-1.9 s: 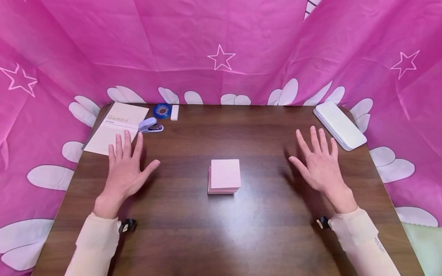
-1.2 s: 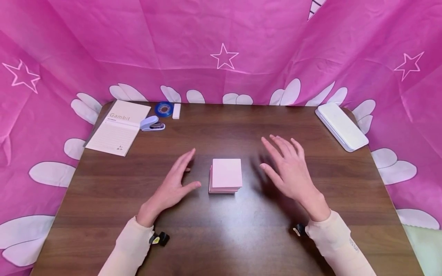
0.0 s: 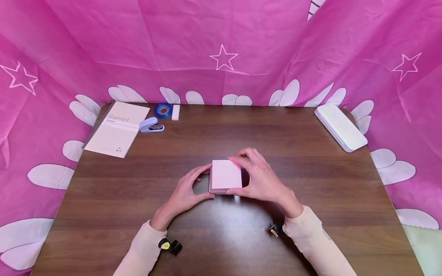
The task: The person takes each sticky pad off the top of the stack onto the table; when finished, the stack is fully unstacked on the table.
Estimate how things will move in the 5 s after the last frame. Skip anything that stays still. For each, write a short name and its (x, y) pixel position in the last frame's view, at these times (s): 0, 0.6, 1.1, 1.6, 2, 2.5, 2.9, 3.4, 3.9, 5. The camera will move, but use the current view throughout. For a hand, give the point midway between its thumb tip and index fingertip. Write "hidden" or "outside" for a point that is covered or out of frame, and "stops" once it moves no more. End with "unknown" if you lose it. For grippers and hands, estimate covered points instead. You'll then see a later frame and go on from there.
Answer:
pink sticky pad: (227, 174) (234, 164) (256, 134) (256, 137) (258, 129) (257, 121) stops
right hand: (221, 175) (227, 165) (249, 137) (252, 136) (255, 131) (255, 121) (258, 122) (251, 135) (229, 167) (226, 173)

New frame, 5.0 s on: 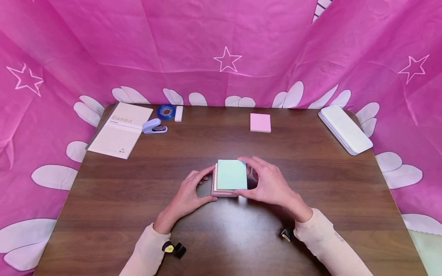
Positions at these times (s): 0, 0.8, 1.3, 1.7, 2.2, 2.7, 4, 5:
blue sticky pad: (232, 174) (275, 143) (284, 137) (284, 131) (283, 124) stops
right hand: (229, 175) (271, 146) (280, 138) (279, 134) (276, 127) (280, 127) (233, 169) (228, 177)

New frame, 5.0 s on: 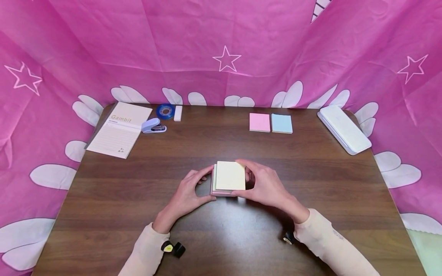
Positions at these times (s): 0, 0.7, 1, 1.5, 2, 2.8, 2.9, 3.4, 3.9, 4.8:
yellow sticky pad: (231, 176) (285, 144) (302, 137) (305, 134) (305, 126) stops
right hand: (227, 177) (278, 146) (294, 140) (298, 136) (298, 130) (301, 129) (302, 128) (282, 140) (240, 164) (226, 176)

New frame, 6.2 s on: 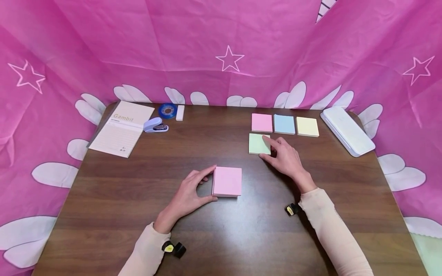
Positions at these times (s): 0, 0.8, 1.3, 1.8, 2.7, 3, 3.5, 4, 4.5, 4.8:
pink sticky pad: (228, 181) (228, 181) (228, 181) (228, 181) (279, 155) (289, 150) (287, 149) stops
right hand: (253, 146) (251, 151) (229, 176) (225, 182) (274, 157) (282, 153) (283, 150) (282, 147) (284, 144) (274, 147)

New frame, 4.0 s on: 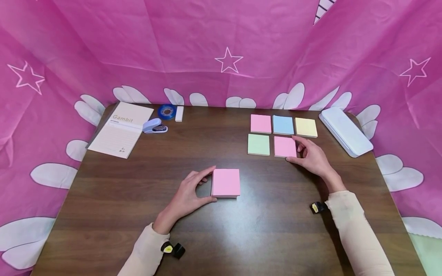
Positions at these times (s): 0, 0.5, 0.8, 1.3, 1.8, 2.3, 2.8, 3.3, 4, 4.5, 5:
pink sticky pad: (226, 182) (226, 182) (226, 182) (226, 182) (226, 182) (228, 181) (254, 171) (288, 160) (312, 152) stops
right hand: (281, 148) (283, 145) (273, 148) (239, 168) (222, 182) (223, 181) (249, 172) (281, 161) (305, 154) stops

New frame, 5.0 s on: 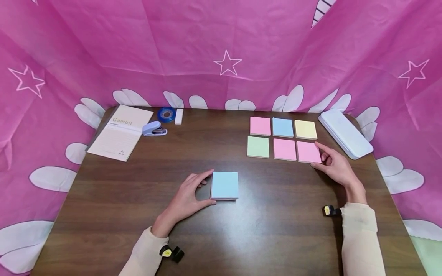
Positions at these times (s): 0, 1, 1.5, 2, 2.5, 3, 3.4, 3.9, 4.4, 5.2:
blue sticky pad: (224, 185) (224, 185) (224, 185) (225, 185) (229, 186) (250, 174) (255, 173) stops
right hand: (303, 153) (276, 152) (236, 174) (223, 184) (227, 186) (246, 176) (251, 174) (252, 174) (250, 173) (222, 188)

